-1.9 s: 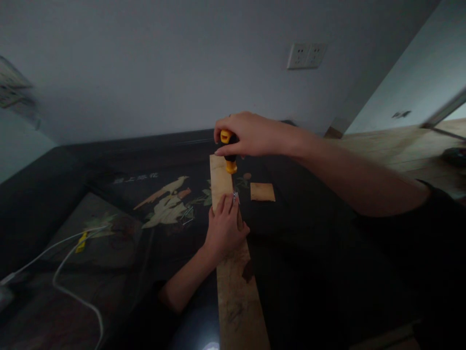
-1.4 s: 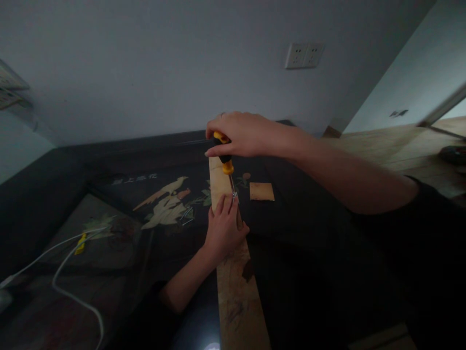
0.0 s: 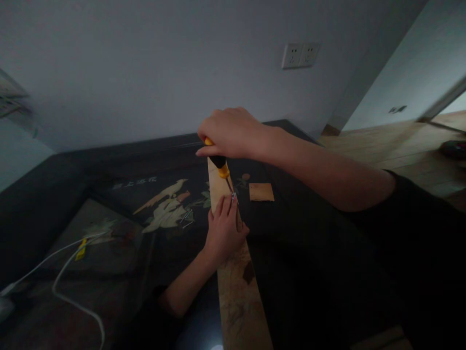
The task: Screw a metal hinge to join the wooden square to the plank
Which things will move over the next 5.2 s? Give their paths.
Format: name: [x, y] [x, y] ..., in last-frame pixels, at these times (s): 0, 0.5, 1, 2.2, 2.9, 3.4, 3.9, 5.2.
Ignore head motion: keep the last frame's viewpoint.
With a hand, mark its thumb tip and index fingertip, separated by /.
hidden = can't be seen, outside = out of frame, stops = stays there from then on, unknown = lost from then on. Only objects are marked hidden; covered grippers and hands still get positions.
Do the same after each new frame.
yellow and black screwdriver: [221, 165] [220, 165] [220, 164] [217, 165] [217, 164] [214, 159] [249, 145] [285, 198]
left hand: [240, 225]/[235, 199] [240, 224]/[236, 199] [240, 225]/[236, 199] [240, 224]/[236, 199] [240, 225]/[237, 200] [240, 224]/[237, 199] [240, 223]/[236, 198] [186, 225]/[184, 222]
right hand: [200, 155]/[203, 148] [197, 155]/[200, 149] [197, 156]/[201, 146] [199, 160]/[201, 147] [209, 162]/[199, 152] [196, 152]/[202, 138] [247, 130]/[257, 123] [301, 195]/[297, 194]

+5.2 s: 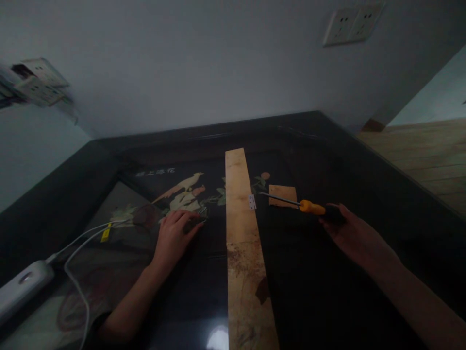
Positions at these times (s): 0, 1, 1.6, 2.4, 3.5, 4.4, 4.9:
yellow and black screwdriver: [312, 208] [305, 205] [308, 206] [308, 207] [317, 200] [201, 163] [224, 164]
small metal screw: hidden [211, 217] [251, 202] [252, 204] stops
left hand: [199, 223]/[197, 218] [209, 219]/[212, 211] [251, 202]/[251, 199] [251, 206]/[253, 203] [247, 203]/[243, 183] [215, 165]/[184, 115] [241, 175]/[203, 123]
right hand: [334, 207]/[329, 205] [333, 206]/[329, 205] [336, 206]/[330, 207] [335, 206]/[332, 208] [352, 201]/[346, 199] [254, 173]/[250, 161] [255, 211]/[256, 194]

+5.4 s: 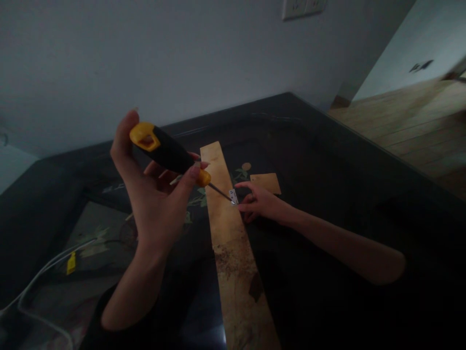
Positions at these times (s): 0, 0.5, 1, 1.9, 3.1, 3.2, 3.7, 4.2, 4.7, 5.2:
yellow and black screwdriver: [184, 164] [183, 164] [183, 165] [191, 166] [196, 160] [197, 160] [203, 161] [210, 160] [198, 161] [193, 161]
left hand: [204, 169]/[148, 117] [211, 175]/[151, 119] [211, 175]/[152, 121] [212, 182]/[165, 120] [203, 154]/[175, 115] [197, 151]/[176, 112] [203, 157]/[192, 108] [216, 159]/[198, 118] [197, 157]/[180, 116] [191, 155]/[175, 115]
right hand: [236, 209]/[234, 188] [230, 204]/[229, 202] [230, 204]/[230, 203] [230, 204]/[229, 203] [231, 204]/[232, 202] [231, 204]/[232, 202] [231, 205]/[234, 203] [231, 205]/[235, 204] [230, 204]/[233, 202] [228, 206]/[232, 201]

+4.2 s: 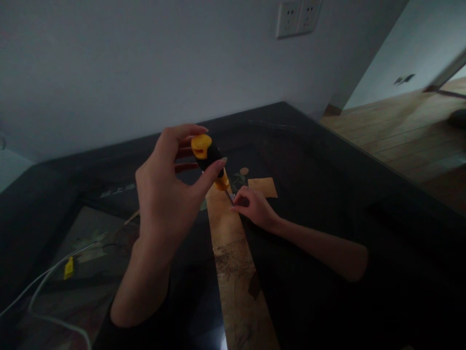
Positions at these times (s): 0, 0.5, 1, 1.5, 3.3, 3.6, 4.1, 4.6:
yellow and black screwdriver: [215, 166] [204, 166] [199, 167] [193, 167] [199, 167] [202, 169] [202, 167] [202, 171]
left hand: [220, 165]/[206, 130] [203, 163]/[190, 128] [198, 162]/[185, 126] [191, 161]/[181, 129] [194, 164]/[191, 128] [198, 163]/[195, 125] [196, 161]/[188, 139] [201, 163]/[188, 133]
right hand: [231, 209]/[235, 207] [230, 207]/[233, 206] [228, 209]/[232, 204] [225, 209]/[231, 201] [225, 195]/[223, 181] [226, 195]/[222, 183] stops

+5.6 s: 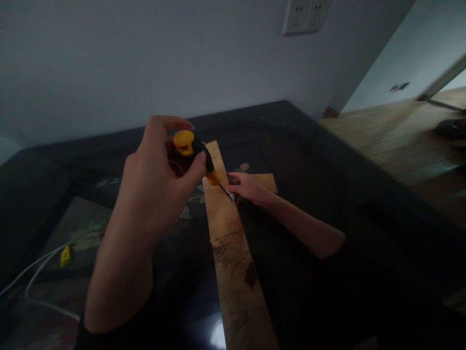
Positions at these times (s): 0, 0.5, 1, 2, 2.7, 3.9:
left hand: [203, 159]/[197, 128] [200, 155]/[196, 125] [198, 157]/[199, 120] [203, 155]/[190, 124] [198, 154]/[194, 116] [201, 158]/[195, 134]
right hand: [225, 189]/[221, 178] [226, 189]/[221, 178] [226, 189]/[221, 179] [226, 188]/[219, 181] [228, 189]/[219, 179] [231, 200]/[218, 180]

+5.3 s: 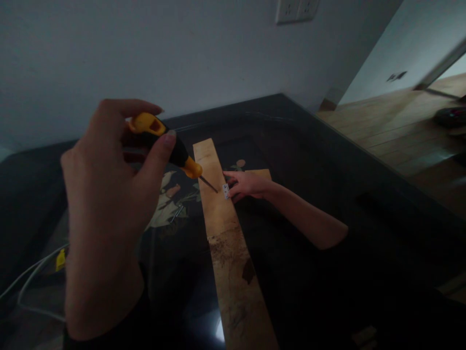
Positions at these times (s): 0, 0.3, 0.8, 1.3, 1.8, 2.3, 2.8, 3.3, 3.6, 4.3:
yellow and black screwdriver: [180, 156] [181, 159] [185, 160] [207, 160] [279, 188] [292, 198] stops
small metal screw: hidden hidden hidden hidden hidden hidden hidden [192, 207] [205, 211] [221, 224]
left hand: [170, 143]/[159, 108] [175, 146]/[163, 114] [180, 146]/[162, 110] [208, 143]/[193, 128] [183, 163]/[185, 133] [173, 206]/[174, 203] [182, 209]/[178, 208] [190, 205]/[189, 207] [206, 213]/[205, 209] [223, 228]/[220, 215]
right hand: [227, 198]/[214, 180] [225, 198]/[213, 182] [229, 186]/[223, 172] [209, 188]/[201, 147] [277, 189]/[258, 180] [300, 200]/[281, 205] [302, 200]/[283, 204] [303, 200]/[281, 203] [302, 195]/[285, 194] [301, 181]/[295, 176]

